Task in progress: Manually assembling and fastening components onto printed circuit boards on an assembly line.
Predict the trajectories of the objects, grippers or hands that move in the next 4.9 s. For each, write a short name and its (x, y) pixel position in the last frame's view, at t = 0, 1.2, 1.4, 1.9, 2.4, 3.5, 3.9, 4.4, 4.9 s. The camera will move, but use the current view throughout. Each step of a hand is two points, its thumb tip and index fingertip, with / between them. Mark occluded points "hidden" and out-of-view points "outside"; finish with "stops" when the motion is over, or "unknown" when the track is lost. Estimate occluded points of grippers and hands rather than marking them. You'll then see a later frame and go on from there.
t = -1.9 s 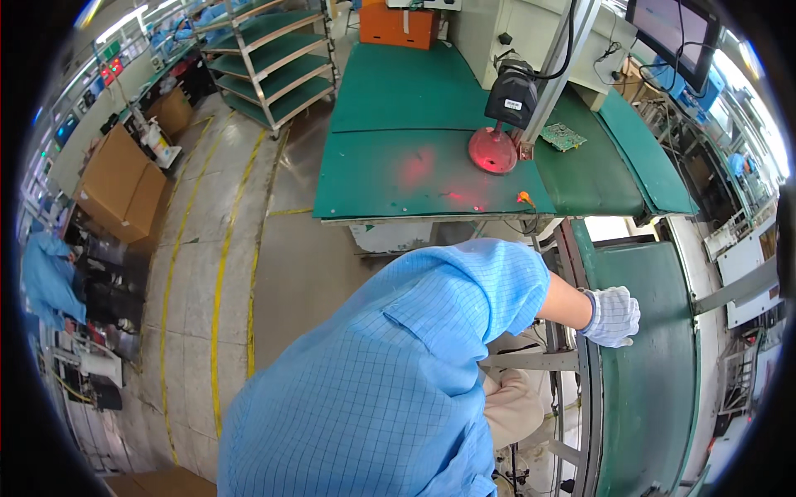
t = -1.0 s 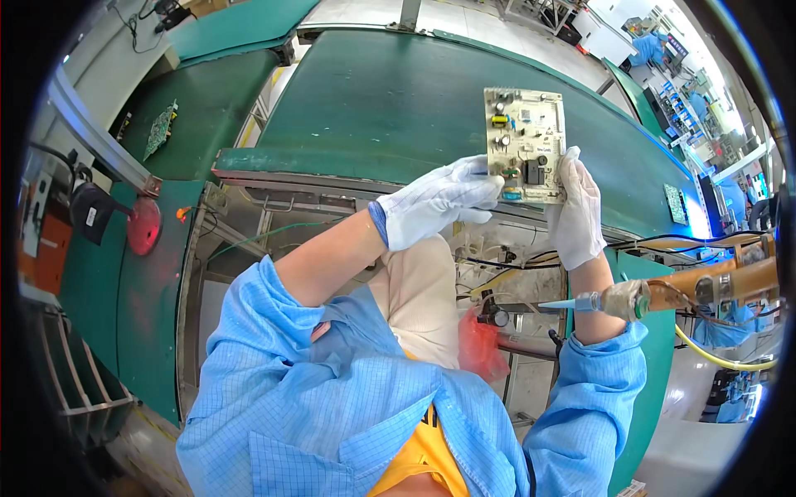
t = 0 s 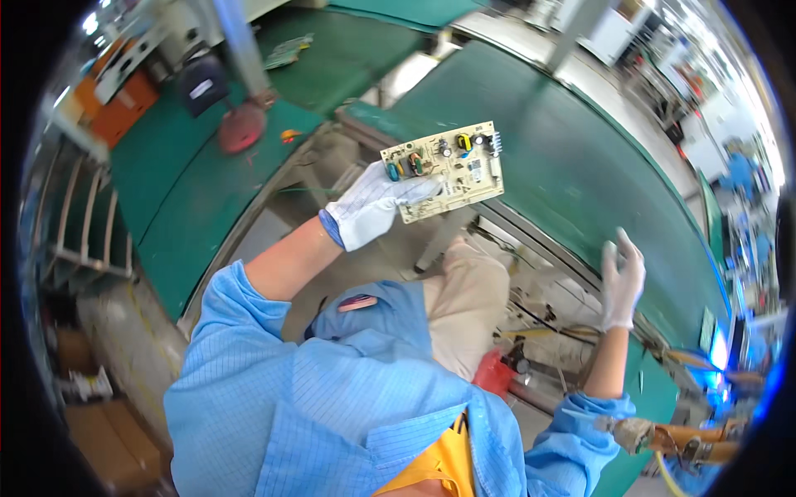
cream printed circuit board: (444, 171) (227, 163) (219, 143) (242, 155) (353, 140) (534, 291) (538, 312) (535, 307) (529, 297)
glue dispenser with blue nozzle: (634, 434) (634, 434) (634, 434) (634, 434) (634, 434) (659, 278) (651, 286) (653, 292) (657, 283)
left hand: (431, 185)/(442, 173) (212, 163)/(226, 152) (189, 144)/(204, 140) (220, 152)/(238, 142) (332, 150)/(356, 133) (528, 296)/(541, 287) (533, 323)/(540, 316) (530, 319)/(539, 309) (505, 314)/(530, 291)
right hand: (611, 246)/(620, 234) (613, 249)/(615, 242) (613, 249)/(615, 241) (610, 251)/(613, 244) (748, 323)/(749, 263) (713, 283)/(697, 213) (706, 288)/(692, 220) (711, 304)/(696, 233) (720, 291)/(700, 233)

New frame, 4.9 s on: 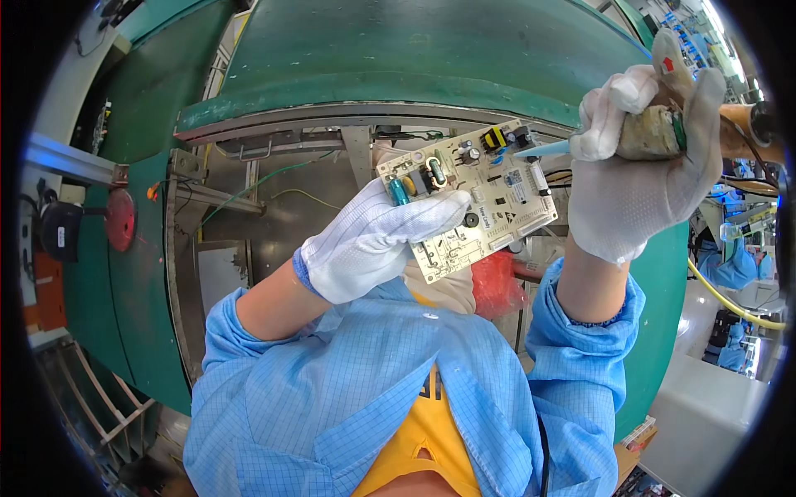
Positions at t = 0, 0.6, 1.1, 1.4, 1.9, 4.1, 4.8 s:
cream printed circuit board: (469, 200) (474, 210) (462, 201) (462, 202) (456, 191) (129, 103) (137, 83)
glue dispenser with blue nozzle: (650, 134) (649, 136) (647, 135) (646, 138) (657, 142) (693, 226) (693, 226)
left hand: (450, 236)/(466, 192) (450, 215)/(470, 182) (437, 228)/(466, 184) (439, 206)/(452, 171) (436, 227)/(442, 149) (224, 87)/(224, 60) (156, 97)/(153, 73)
right hand: (725, 115)/(673, 38) (736, 136)/(656, 33) (715, 119)/(650, 46) (714, 128)/(653, 54) (734, 136)/(656, 46) (654, 105)/(630, 96) (582, 103)/(577, 107)

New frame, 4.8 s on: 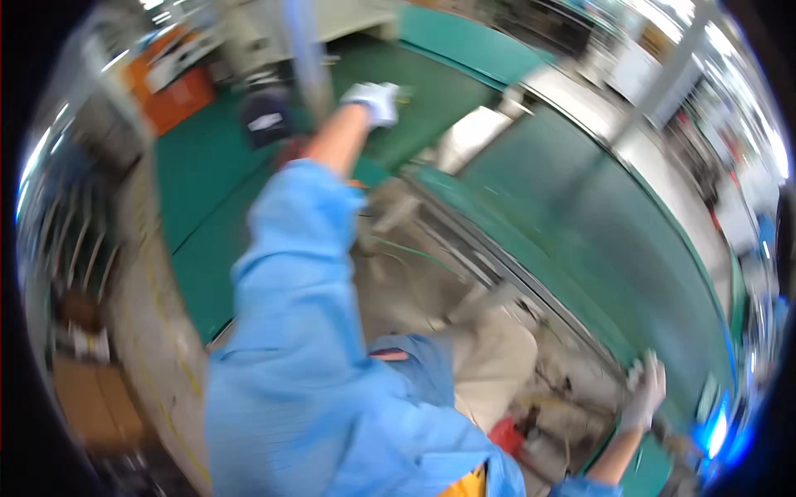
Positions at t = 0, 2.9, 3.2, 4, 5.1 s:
cream printed circuit board: (396, 96) (336, 85) stops
cream printed circuit board: (706, 399) (706, 399) (650, 325) (626, 295) (428, 289)
left hand: (384, 112)/(394, 89) (618, 326)/(642, 285) (635, 320)/(637, 306) (622, 300)/(629, 285) (417, 249)/(430, 234)

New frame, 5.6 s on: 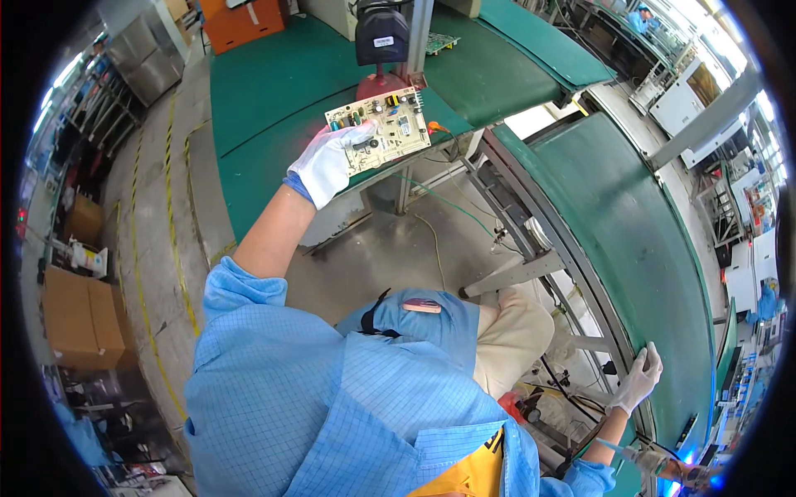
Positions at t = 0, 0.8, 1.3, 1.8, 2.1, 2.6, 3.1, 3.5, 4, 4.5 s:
cream printed circuit board: (379, 129) (369, 116) (378, 97) (501, 182) (574, 243) (596, 308) (603, 355) (599, 367) (598, 366) (594, 354)
glue dispenser with blue nozzle: (650, 461) (650, 461) (650, 461) (650, 461) (650, 461) (680, 399) (699, 363) (695, 363) (695, 361) (697, 368)
left hand: (369, 125)/(378, 120) (354, 106)/(365, 102) (346, 87)/(355, 90) (495, 161)/(510, 166) (574, 223)/(583, 233) (595, 303)/(607, 301) (606, 355)/(609, 351) (603, 368)/(602, 364) (601, 370)/(597, 366) (591, 356)/(596, 353)
right hand: (644, 351)/(650, 346) (645, 351)/(649, 346) (643, 353)/(648, 348) (702, 434)/(713, 409) (671, 475)/(707, 438) (707, 391)/(710, 355) (721, 376)/(720, 327) (722, 382)/(723, 330) (720, 386)/(717, 332) (722, 387)/(716, 340)

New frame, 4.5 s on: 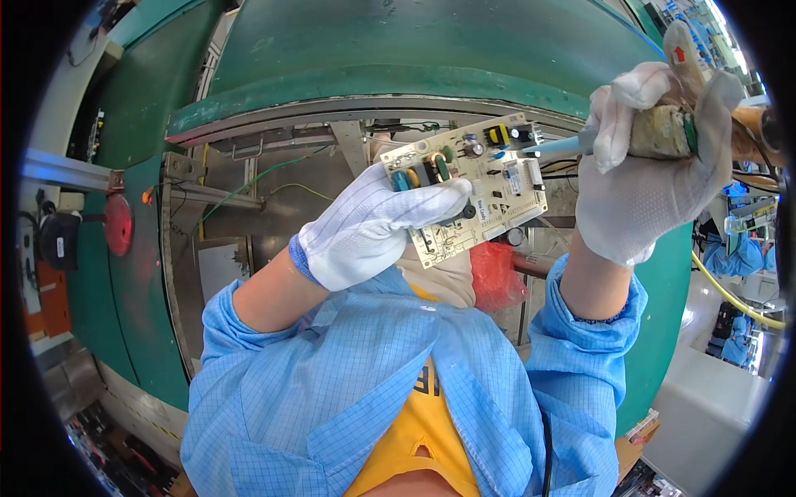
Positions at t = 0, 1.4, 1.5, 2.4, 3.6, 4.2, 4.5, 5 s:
cream printed circuit board: (464, 189) (463, 193) (462, 193) (442, 174) (431, 166) (434, 173) (443, 177) (461, 187)
glue dispenser with blue nozzle: (662, 133) (651, 123) (647, 123) (648, 136) (643, 128) (648, 132) (644, 133) (616, 120)
left hand: (454, 207)/(469, 180) (421, 227)/(451, 183) (417, 226)/(452, 184) (373, 145)/(411, 136) (419, 192)/(432, 157) (425, 182)/(446, 159) (439, 196)/(456, 165) (449, 220)/(461, 173)
right hand: (732, 116)/(642, 26) (706, 84)/(626, 22) (708, 89)/(628, 26) (730, 134)/(646, 42) (737, 140)/(649, 44) (728, 139)/(668, 51) (729, 137)/(663, 50) (752, 132)/outside

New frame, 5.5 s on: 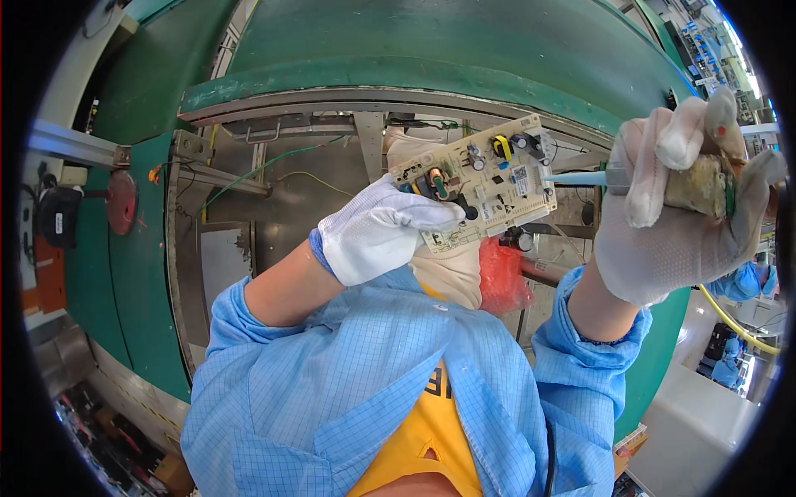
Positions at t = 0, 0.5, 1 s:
cream printed circuit board: (475, 185) (455, 154) (429, 131)
glue dispenser with blue nozzle: (696, 184) (704, 201) (695, 251)
left hand: (447, 219)/(461, 178) (418, 211)/(451, 170) (386, 185)/(410, 159)
right hand: (762, 184)/(707, 119) (767, 234)/(730, 150) (763, 229)/(726, 231)

